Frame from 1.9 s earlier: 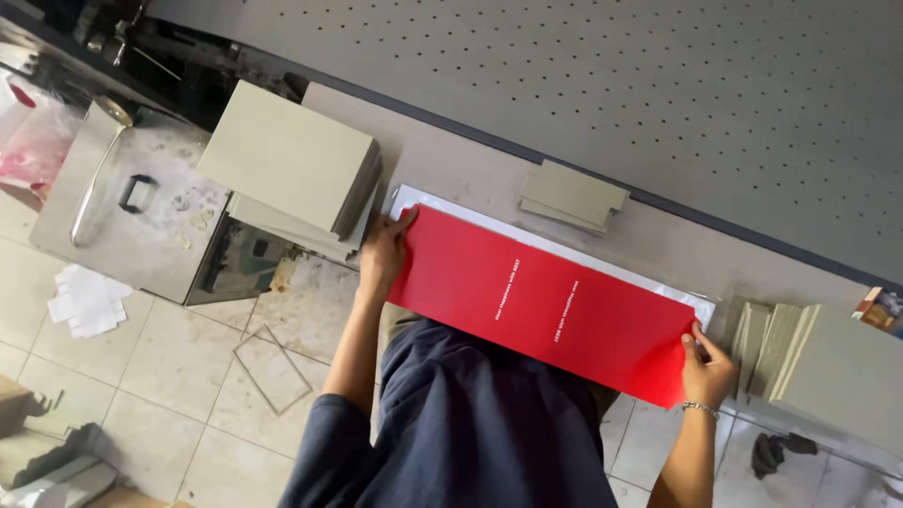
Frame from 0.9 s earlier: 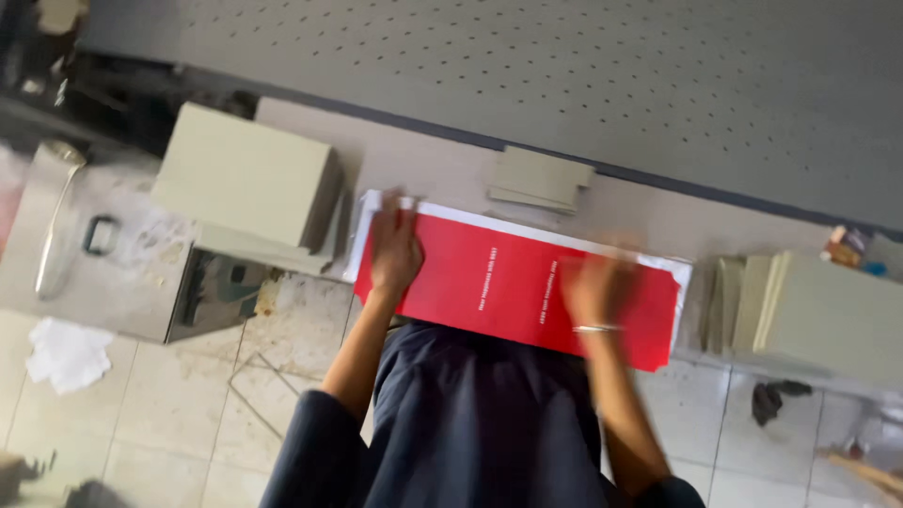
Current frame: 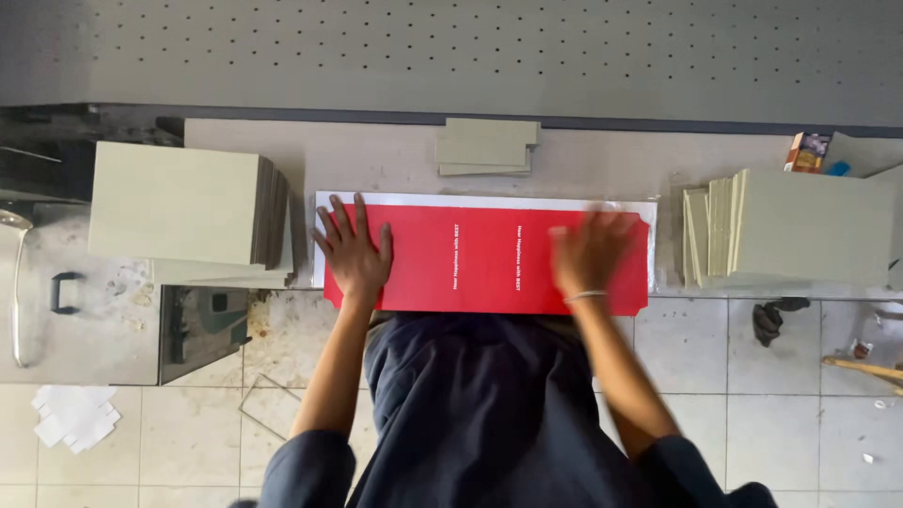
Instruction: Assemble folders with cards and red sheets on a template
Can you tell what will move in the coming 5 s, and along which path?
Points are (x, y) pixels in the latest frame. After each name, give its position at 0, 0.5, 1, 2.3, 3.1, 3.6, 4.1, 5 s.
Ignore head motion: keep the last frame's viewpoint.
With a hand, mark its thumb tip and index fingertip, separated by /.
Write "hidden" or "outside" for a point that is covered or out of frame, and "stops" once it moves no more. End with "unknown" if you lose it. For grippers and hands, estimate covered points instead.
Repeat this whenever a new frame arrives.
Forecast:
red cover sheet with white back: (487, 260) (492, 262) (497, 252) (699, 9) stops
large grey card: (814, 227) (814, 227) (814, 227) (814, 227) (814, 238) (599, 279) (578, 263) (585, 262)
left hand: (388, 226)/(358, 196) (463, 296)/(461, 256) (465, 281)/(468, 267) (430, 280)/(407, 233) (437, 286)/(393, 236) (438, 280)/(399, 234) (435, 277)/(401, 232) (220, 276)/(211, 223)
right hand: (562, 230)/(594, 203) (550, 271)/(585, 222) (556, 263)/(542, 247) (592, 282)/(598, 267) (827, 294)/(810, 259) (571, 316)/(558, 308) (557, 300)/(538, 290) (548, 304)/(546, 287)

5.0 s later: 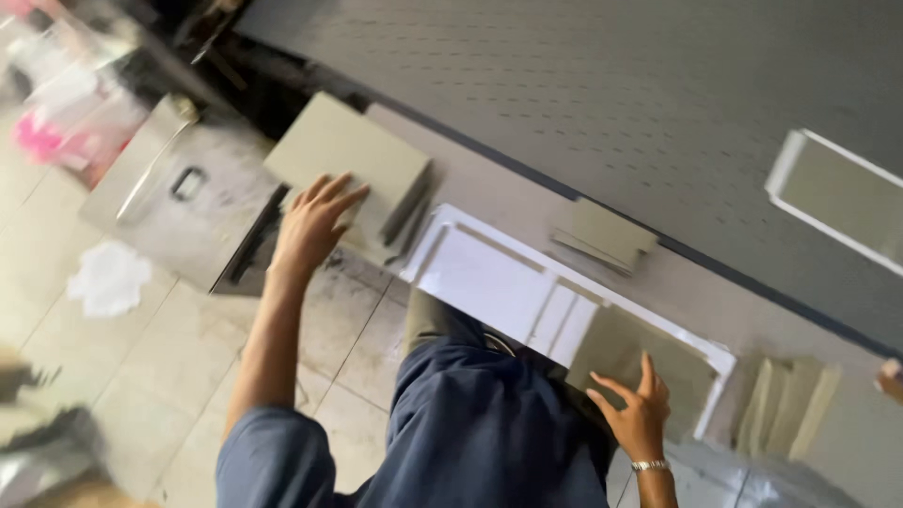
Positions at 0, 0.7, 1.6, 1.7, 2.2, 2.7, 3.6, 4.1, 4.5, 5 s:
large grey card: (347, 165) (452, 296) (491, 285) (491, 285) (491, 285) (491, 285) (491, 285) (491, 285) (486, 284) (494, 285)
narrow grey card strip: hidden hidden (616, 224) (616, 224) (588, 217) (551, 312) (560, 314) (559, 313) (554, 316) (552, 322)
narrow grey card strip: hidden hidden hidden hidden (631, 231) (597, 241) (576, 334) (571, 328) (577, 329) (575, 334)
left hand: (345, 229)/(366, 187) (460, 347)/(487, 339) (558, 261)/(568, 243) (567, 238)/(590, 211) (550, 236)/(559, 209) (532, 347)/(544, 322) (553, 350)/(561, 318) (546, 339)/(560, 318) (544, 333)/(559, 314) (550, 299)/(561, 276)
right hand: (591, 393)/(596, 377) (584, 389)/(591, 375) (588, 319)/(601, 321) (613, 271)/(626, 260) (619, 256)/(626, 237) (609, 267)/(623, 242) (546, 367)/(573, 345) (552, 354)/(565, 342) (571, 329)/(592, 301) (610, 336)/(665, 321)

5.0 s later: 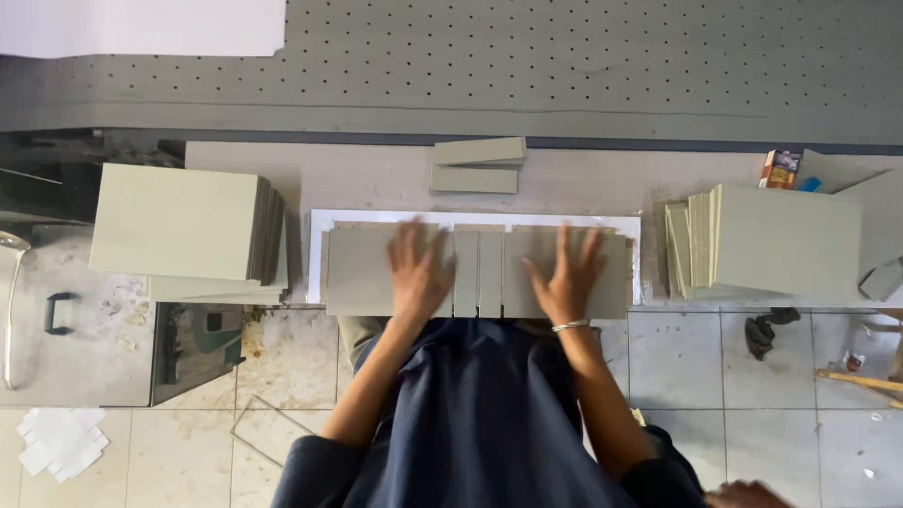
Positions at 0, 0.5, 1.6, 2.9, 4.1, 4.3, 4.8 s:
red cover sheet with white back: (144, 27) (144, 27) (144, 27) (576, 90) (489, 279) (487, 279) (471, 278)
left hand: (453, 256)/(450, 231) (409, 260)/(367, 227) (393, 226)/(393, 226) (354, 196)/(334, 165) (319, 262)/(330, 238) (318, 263)/(330, 239) (327, 262)/(334, 233)
right hand: (523, 261)/(562, 223) (527, 266)/(584, 224) (423, 111)/(419, 57) unknown

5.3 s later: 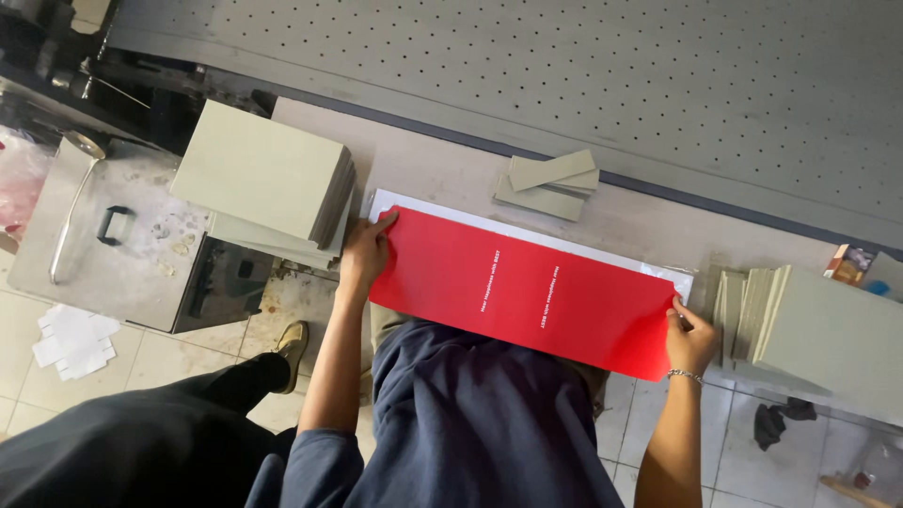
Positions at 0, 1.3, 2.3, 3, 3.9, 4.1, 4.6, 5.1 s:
red cover sheet with white back: (521, 291) (535, 288) (535, 288) (529, 292) (583, 219) (609, 101) (863, 118) (863, 118)
large grey card: hidden hidden hidden hidden (642, 244) (674, 138) (667, 74) (667, 74)
large grey card: hidden hidden hidden hidden (476, 200) (497, 71) (815, 104) (815, 104)
narrow grey card strip: hidden hidden hidden hidden (572, 214) (599, 96) outside outside
narrow grey card strip: hidden hidden hidden hidden (592, 220) (619, 107) (890, 123) (890, 123)
left hand: (381, 238)/(396, 215) (447, 232)/(430, 198) (450, 245)/(437, 207) (477, 326)/(519, 312) (396, 172)/(386, 152) (415, 27)/(387, 13) (448, 220)/(438, 188) (449, 291)/(437, 246)
right hand: (670, 311)/(678, 301) (474, 273)/(489, 242) (468, 280)/(492, 243) (533, 332)/(522, 299) (733, 256)/(754, 260) (791, 128)/(818, 122) (633, 242)/(643, 233) (673, 344)/(681, 330)

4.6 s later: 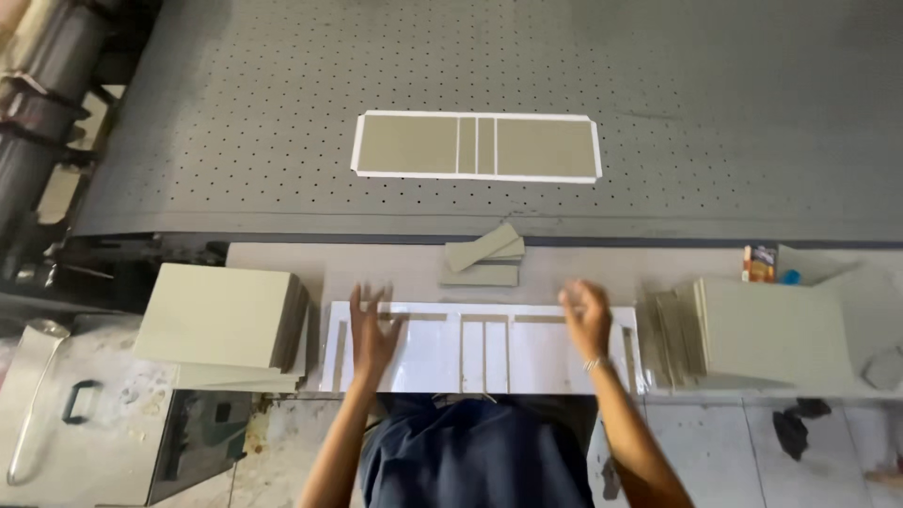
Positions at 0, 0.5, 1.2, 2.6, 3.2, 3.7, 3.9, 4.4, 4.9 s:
large grey card: (773, 332) (773, 332) (795, 336) (569, 364) stops
large grey card: (213, 316) (213, 316) (213, 316) (213, 316) (213, 316) (355, 327) (398, 372) (397, 359) (399, 357)
left hand: (399, 315)/(383, 289) (414, 382)/(393, 341) (417, 384)/(373, 345) (438, 365)/(439, 335) (224, 384)/(230, 330) (345, 376)/(344, 354) (400, 418)/(414, 400) (396, 403)/(417, 391) (445, 357)/(426, 355)
right hand: (564, 294)/(572, 284) (623, 379)/(625, 364) (797, 390)/(775, 353) (556, 404)/(535, 385) (536, 417)/(537, 387) (535, 415)/(536, 386) (531, 417)/(534, 384) (531, 414)/(535, 383) (525, 375)/(538, 372)

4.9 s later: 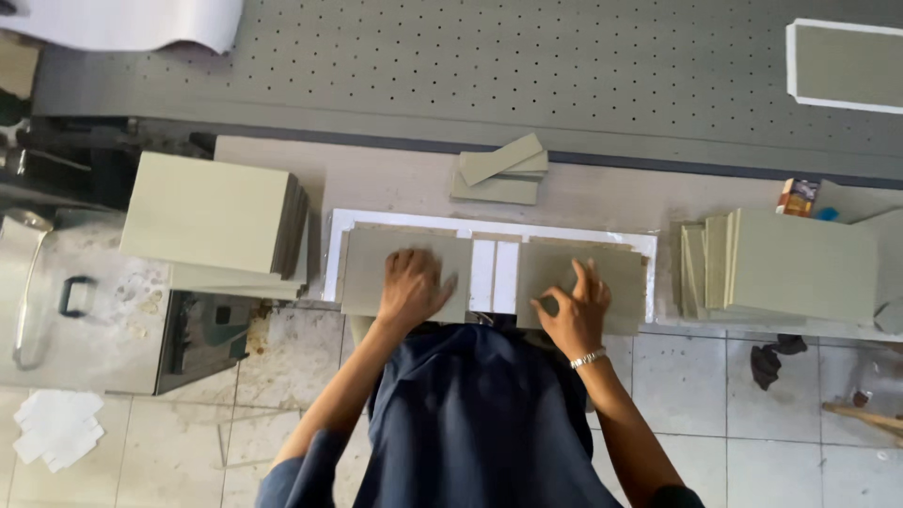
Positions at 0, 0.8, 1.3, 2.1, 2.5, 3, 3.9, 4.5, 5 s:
red cover sheet with white back: (127, 23) (127, 23) (127, 23) (127, 23) (127, 23) (127, 23) (127, 23) (127, 23) outside
narrow grey card strip: (501, 159) (476, 154) (470, 268) (482, 275) (482, 274) (479, 278) stops
narrow grey card strip: (525, 164) (502, 165) (502, 147) (505, 282) (505, 279) (503, 281) stops
left hand: (455, 278)/(435, 275) (453, 193)/(442, 167) (476, 308)/(475, 275) (487, 308)/(490, 278) (482, 306)/(490, 279) (483, 294)/(487, 274) (426, 249)/(382, 213) (419, 246)/(384, 214) (407, 249)/(383, 222)
right hand: (535, 300)/(549, 299) (520, 178)/(524, 150) (532, 182)/(540, 160) (493, 324)/(507, 292) (495, 316)/(506, 290) (499, 281)/(507, 249) (563, 272)/(605, 246) (604, 160)/(643, 120) (628, 96)/(627, 63)

